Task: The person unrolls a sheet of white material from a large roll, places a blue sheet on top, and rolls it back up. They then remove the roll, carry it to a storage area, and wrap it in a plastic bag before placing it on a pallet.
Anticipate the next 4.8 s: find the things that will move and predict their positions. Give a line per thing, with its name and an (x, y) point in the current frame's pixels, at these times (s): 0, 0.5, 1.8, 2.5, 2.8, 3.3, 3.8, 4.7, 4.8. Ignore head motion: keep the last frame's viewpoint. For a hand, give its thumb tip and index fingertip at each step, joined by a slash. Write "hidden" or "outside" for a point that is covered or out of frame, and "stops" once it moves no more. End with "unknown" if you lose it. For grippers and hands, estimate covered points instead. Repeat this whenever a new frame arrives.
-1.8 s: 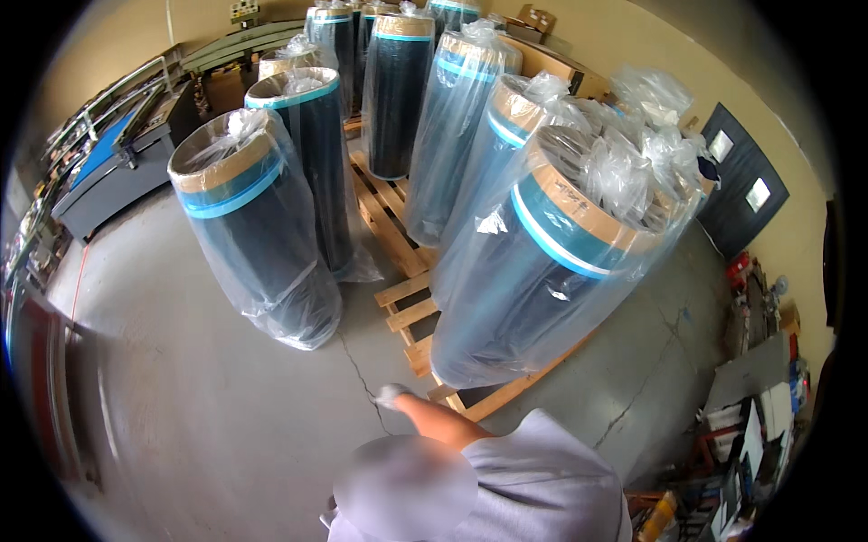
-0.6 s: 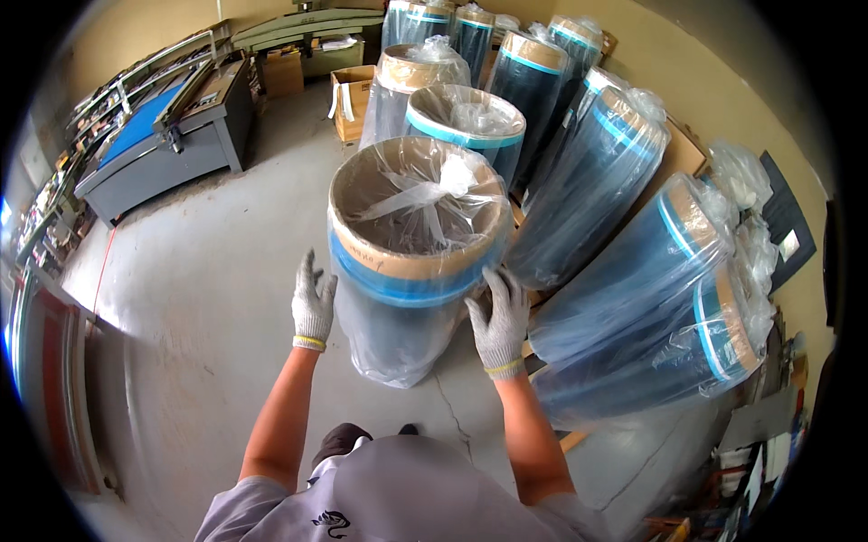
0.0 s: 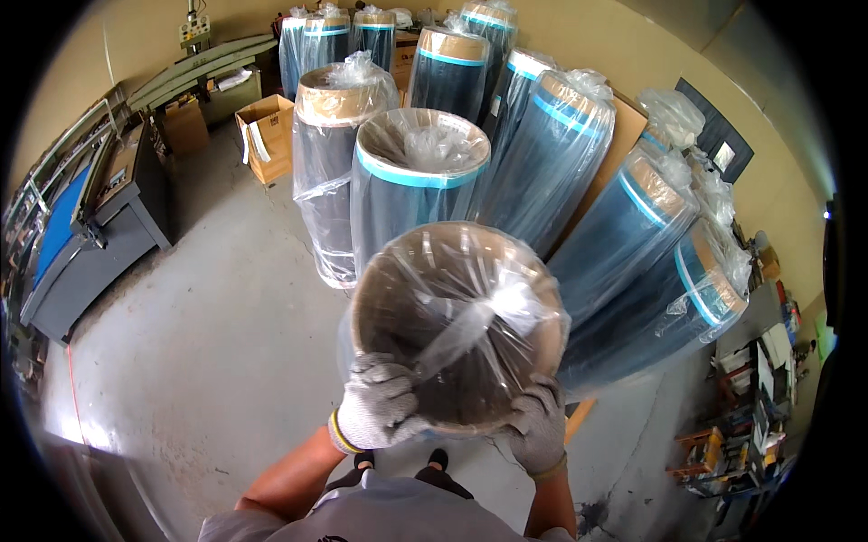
plastic-wrapped dark roll with wide blue tape band: (454, 329) (492, 306) (490, 304) (495, 276) (496, 262) (451, 278) (453, 271) (465, 264) (462, 258)
plastic-wrapped dark roll with light blue rim: (418, 190) (418, 190) (396, 192) (401, 144) stops
left hand: (430, 419)/(407, 406) (456, 288)/(447, 281) (403, 153)/(394, 137) (457, 289)/(454, 281) (478, 283)/(475, 276) (412, 239)/(412, 223) (373, 224)/(375, 209) (401, 255)/(389, 234) (411, 261)/(398, 240)
right hand: (495, 428)/(511, 405) (501, 354)/(517, 352) (505, 346)/(512, 349) (536, 310)/(540, 302) (549, 287)/(555, 276) (514, 276)/(523, 264) (615, 308)/(620, 290) (712, 165)/(709, 162) (688, 147)/(683, 145)

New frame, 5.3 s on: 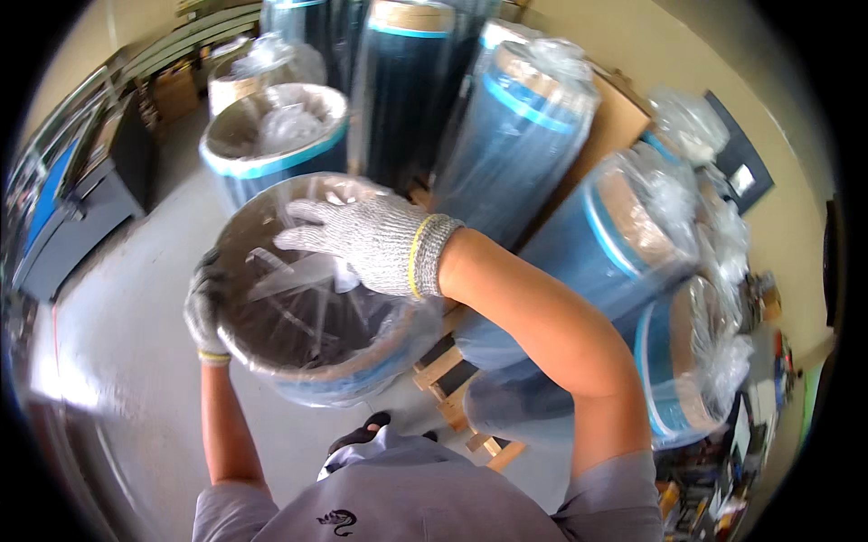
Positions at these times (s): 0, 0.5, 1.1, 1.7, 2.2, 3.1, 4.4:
plastic-wrapped dark roll with wide blue tape band: (323, 298) (339, 310) (491, 346) stops
large clear plastic bag: (658, 369) (658, 369) (664, 370) (653, 374) (659, 375) (663, 373) (682, 380)
left hand: (202, 293)/(214, 292) (186, 289)/(195, 279) (648, 369)/(669, 344) (689, 355)/(682, 345) (698, 353)/(714, 313) (700, 321)/(706, 309) (730, 331)/(737, 314)
right hand: (332, 261)/(280, 235) (624, 346)/(622, 321) (731, 373)/(734, 368) (710, 348)/(711, 338) (741, 334)/(739, 332) (726, 346)/(732, 325) (756, 370)/(752, 364)

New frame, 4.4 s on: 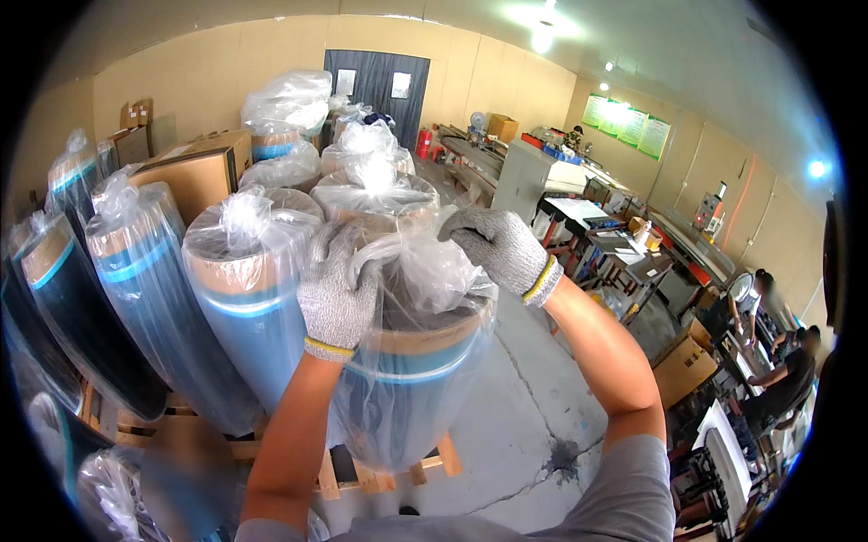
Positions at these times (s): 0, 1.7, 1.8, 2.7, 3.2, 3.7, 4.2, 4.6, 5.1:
dark teal roll on cardboard core: (404, 346) (404, 346) (404, 346) (404, 346) (404, 346) (404, 346) (426, 347) (418, 521) outside
large clear plastic bag: (407, 325) (375, 338) (368, 344) (437, 373) (410, 377) (390, 413) (443, 421) outside outside
left hand: (374, 255)/(365, 232) (151, 459)/(148, 440) (134, 489)/(128, 469) (417, 514)/(420, 473) (274, 371)/(250, 350) (300, 343)/(298, 332) (428, 344)/(414, 327) (342, 537)/(338, 516) outside
right hand: (456, 237)/(446, 238) (411, 300)/(409, 261) (417, 304)/(411, 270) (476, 460)/(463, 442) (501, 274)/(502, 250) (444, 293)/(440, 279) (461, 336)/(468, 291) outside unknown

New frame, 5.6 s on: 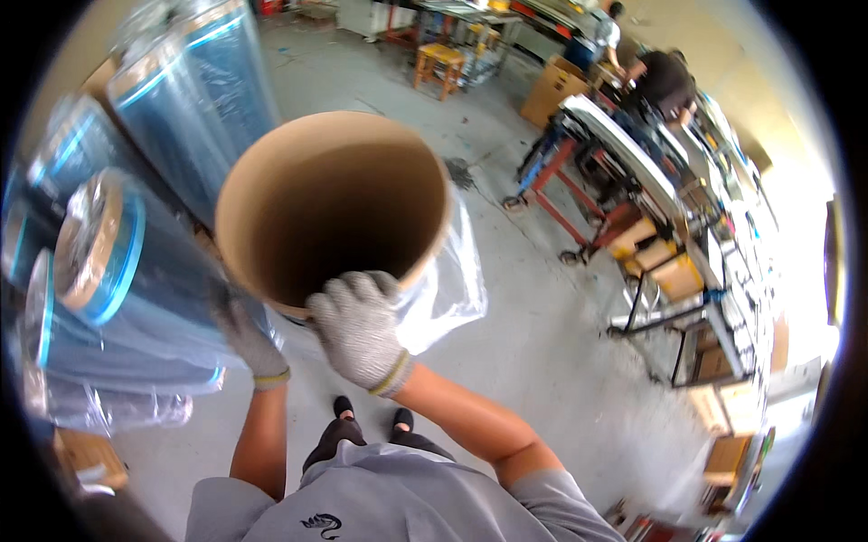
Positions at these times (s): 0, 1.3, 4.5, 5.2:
dark teal roll on cardboard core: (346, 224) (278, 377) outside outside
large clear plastic bag: (441, 291) (362, 431) (392, 423) (392, 423)
left hand: (257, 304)/(245, 284) (157, 351)/(170, 329) outside (383, 479)/(362, 452)
right hand: (313, 324)/(315, 309) (236, 488)/(236, 473) outside unknown

